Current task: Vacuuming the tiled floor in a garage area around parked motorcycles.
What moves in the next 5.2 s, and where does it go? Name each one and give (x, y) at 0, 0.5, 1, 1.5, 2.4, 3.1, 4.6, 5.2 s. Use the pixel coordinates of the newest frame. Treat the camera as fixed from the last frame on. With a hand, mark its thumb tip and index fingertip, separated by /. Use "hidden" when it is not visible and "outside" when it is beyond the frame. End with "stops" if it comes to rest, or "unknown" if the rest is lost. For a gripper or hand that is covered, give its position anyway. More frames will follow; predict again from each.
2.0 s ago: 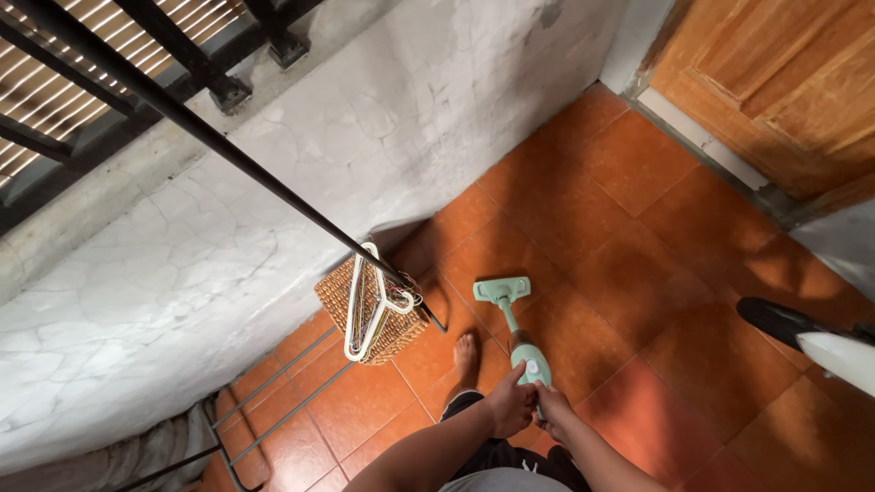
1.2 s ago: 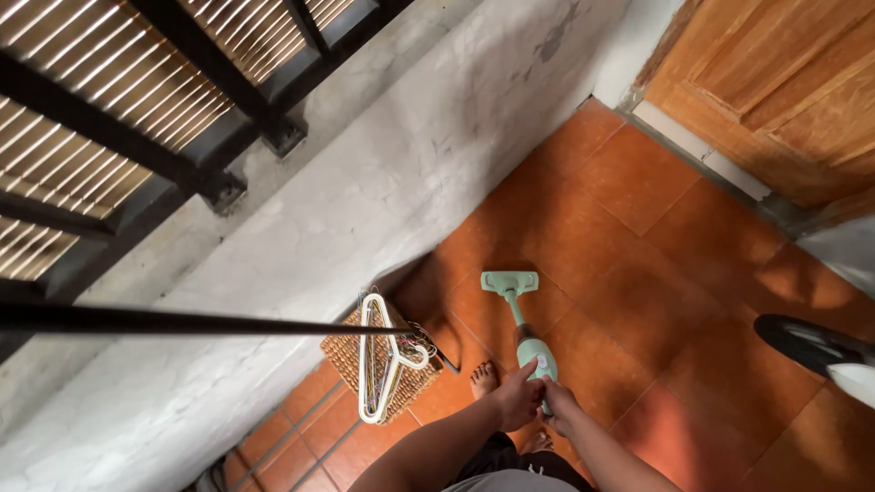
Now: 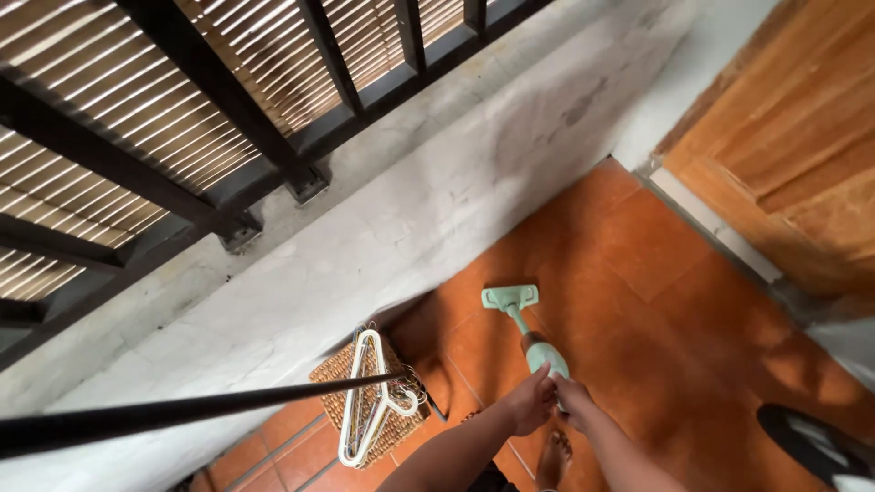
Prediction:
mint green stick vacuum cleaner: (533, 342) (576, 353) (609, 389) (618, 374) (581, 341) (572, 336) (613, 417) (574, 367)
left hand: (545, 362)/(561, 382) (600, 368)/(615, 388) (639, 405)/(659, 430) (649, 392)/(671, 414) (603, 355)/(617, 380) (592, 354)/(605, 379) (644, 435)/(646, 465) (591, 395)/(587, 409)
right hand: (556, 372)/(547, 384) (605, 381)/(598, 394) (636, 418)/(633, 430) (646, 406)/(643, 417) (608, 370)/(610, 389) (597, 369)/(596, 385) (635, 448)/(627, 466) (576, 402)/(563, 417)

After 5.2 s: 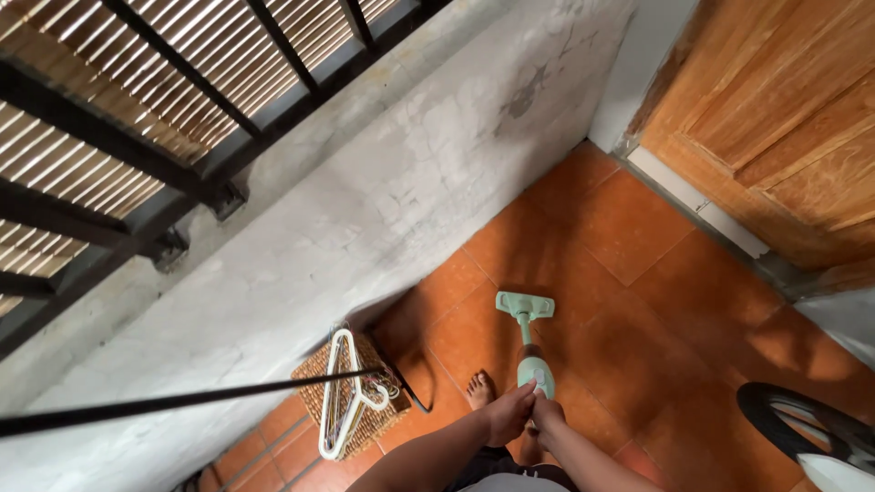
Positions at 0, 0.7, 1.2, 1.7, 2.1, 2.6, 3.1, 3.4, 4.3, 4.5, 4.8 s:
mint green stick vacuum cleaner: (530, 353) (516, 293) (519, 280) (549, 252) (574, 230) (586, 236) (587, 257) (578, 241) (617, 217) (629, 217) (645, 222)
left hand: (533, 378)/(542, 393) (507, 309)/(526, 325) (501, 294)/(520, 311) (527, 267)/(544, 286) (560, 243)/(573, 265) (576, 255)/(600, 281) (580, 257)/(596, 285) (575, 233)/(581, 267) (595, 205)/(602, 243) (599, 206)/(614, 244) (609, 218)/(619, 255)
right hand: (539, 388)/(528, 403) (520, 325)/(512, 334) (517, 312)/(507, 325) (540, 285)/(525, 301) (571, 259)/(561, 277) (586, 267)/(573, 284) (588, 290)/(572, 297) (573, 274)/(555, 278) (602, 250)/(582, 257) (612, 249)/(592, 256) (623, 253)/(601, 256)

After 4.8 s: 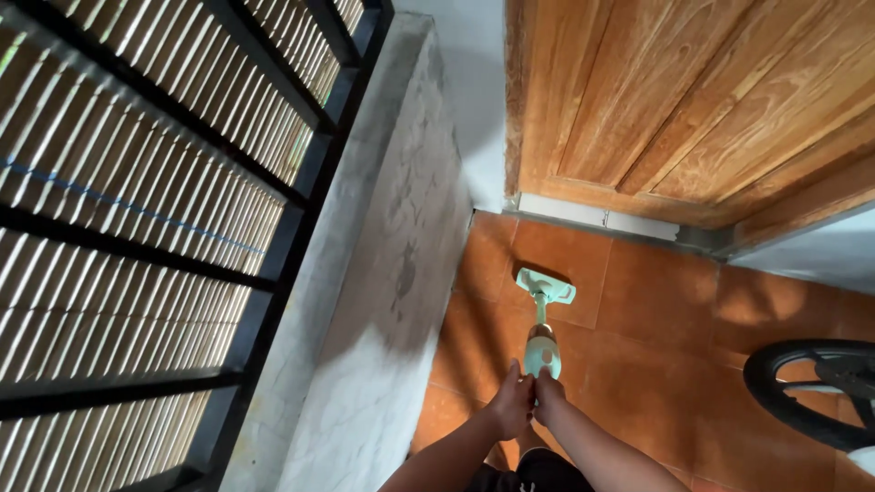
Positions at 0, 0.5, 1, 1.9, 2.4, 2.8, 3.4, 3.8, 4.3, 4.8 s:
mint green stick vacuum cleaner: (541, 332) (561, 329) (538, 352) (438, 422) (411, 428) (427, 394) (456, 364) (492, 323) (506, 284) (541, 280)
left hand: (515, 361)/(545, 382) (551, 360)/(568, 370) (531, 369)/(559, 386) (426, 425)/(460, 460) (395, 443)/(415, 476) (409, 424)/(423, 447) (427, 388)/(445, 411) (453, 350)/(473, 377) (480, 309)/(495, 335) (514, 297)/(521, 321)
right hand: (544, 366)/(528, 375) (565, 361)/(549, 368) (545, 375)/(536, 386) (454, 438)/(440, 447) (414, 446)/(401, 454) (416, 423)/(402, 426) (439, 390)/(425, 397) (474, 352)/(460, 361) (492, 316)/(475, 324) (534, 308)/(525, 328)

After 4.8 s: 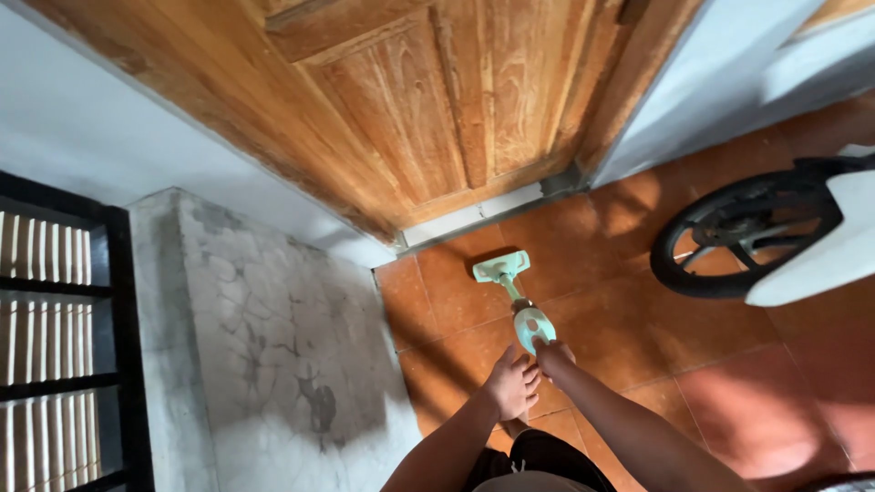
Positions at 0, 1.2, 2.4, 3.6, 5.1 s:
mint green stick vacuum cleaner: (524, 309) (514, 327) (604, 212) (711, 261) (692, 279)
left hand: (510, 343)/(531, 354) (497, 338)/(504, 372) (579, 199)/(570, 223) (687, 232)/(660, 238) (689, 263)/(649, 274)
right hand: (534, 336)/(538, 355) (509, 356)/(487, 358) (562, 235)/(543, 237) (646, 244)/(645, 228) (647, 271)/(633, 251)

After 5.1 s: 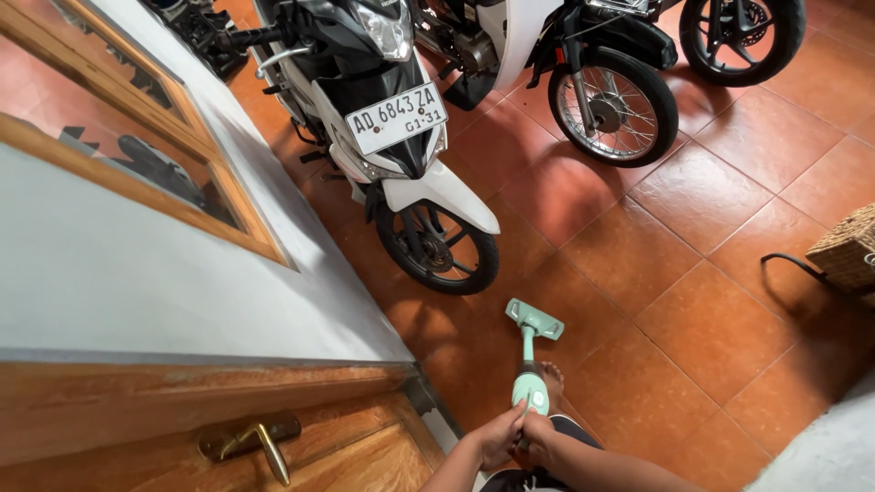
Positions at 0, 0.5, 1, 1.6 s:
mint green stick vacuum cleaner: (529, 370) (512, 329) (517, 303) (588, 221)
left hand: (521, 396)/(537, 415) (495, 354)/(511, 377) (497, 325)/(511, 350) (577, 245)/(580, 267)
right hand: (530, 405)/(512, 420) (508, 368)/(497, 382) (506, 343)/(493, 355) (571, 260)/(563, 272)

